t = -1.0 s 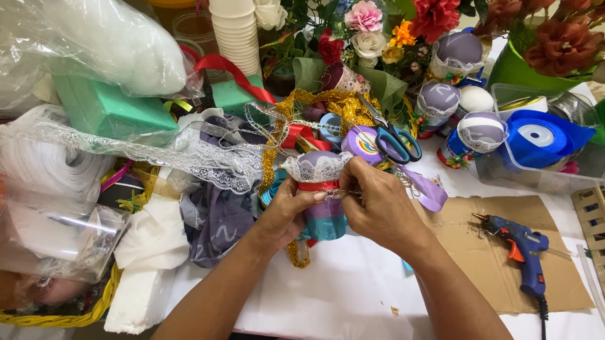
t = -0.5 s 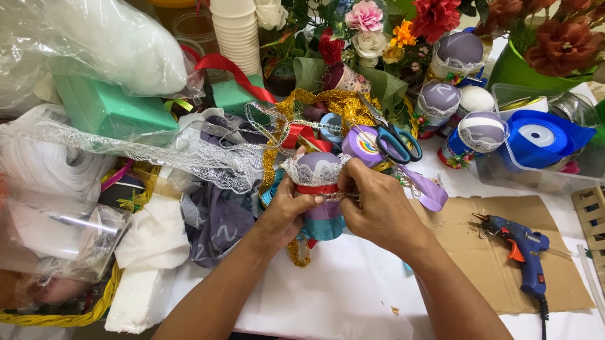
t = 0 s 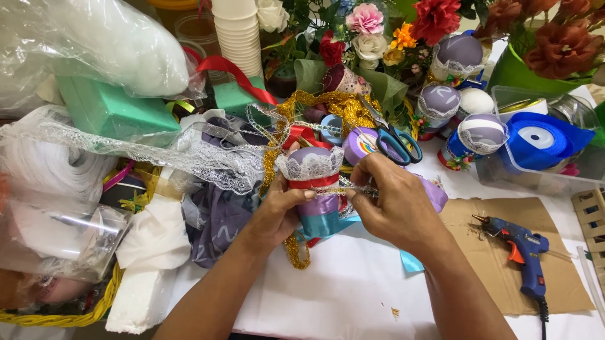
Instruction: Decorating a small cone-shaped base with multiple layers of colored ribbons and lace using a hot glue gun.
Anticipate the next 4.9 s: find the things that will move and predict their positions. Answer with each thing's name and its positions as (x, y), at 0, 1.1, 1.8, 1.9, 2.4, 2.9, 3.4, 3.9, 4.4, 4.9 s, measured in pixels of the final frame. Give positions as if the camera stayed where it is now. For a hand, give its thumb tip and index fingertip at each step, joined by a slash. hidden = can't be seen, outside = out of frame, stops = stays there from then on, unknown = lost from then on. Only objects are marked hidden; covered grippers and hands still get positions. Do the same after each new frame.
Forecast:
ribbon and lace decorated cone with purple ball top: (315, 192) (314, 194) (311, 187) (310, 185) (309, 186) (308, 185) (306, 184) (299, 177) (320, 174) (318, 174)
thin silver glitter trim: (333, 192) (326, 194) (326, 177) (320, 175) (314, 179) (313, 179) (313, 176) (322, 167) (331, 169) (338, 185)
left hand: (311, 193)/(311, 154) (302, 192)/(316, 161) (299, 185)/(310, 164) (299, 183)/(307, 166) (300, 184)/(305, 166) (298, 184)/(305, 163) (291, 179)/(305, 166) (278, 177)/(302, 154) (308, 182)/(315, 150) (336, 210)/(318, 161)
right hand: (359, 195)/(352, 181) (339, 186)/(344, 192) (355, 169)/(350, 161) (346, 183)/(330, 178) (332, 184)/(314, 184) (338, 178)/(321, 177) (333, 179)/(316, 176) (368, 164)/(364, 151) (335, 217)/(375, 157) (360, 203)/(393, 151)

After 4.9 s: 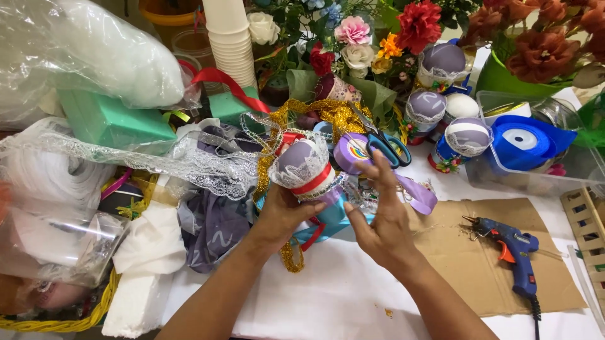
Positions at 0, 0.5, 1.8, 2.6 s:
ribbon and lace decorated cone with purple ball top: (310, 178) (299, 170) (336, 197) (331, 196)
thin silver glitter trim: (329, 188) (329, 209) (351, 231) (347, 225)
left hand: (328, 211)/(310, 165) (319, 198)/(298, 159) (348, 227)/(336, 184) (348, 227)/(330, 183)
right hand: (349, 204)/(378, 153) (338, 231)/(340, 209) (367, 261)/(387, 230) (357, 212)/(357, 216)

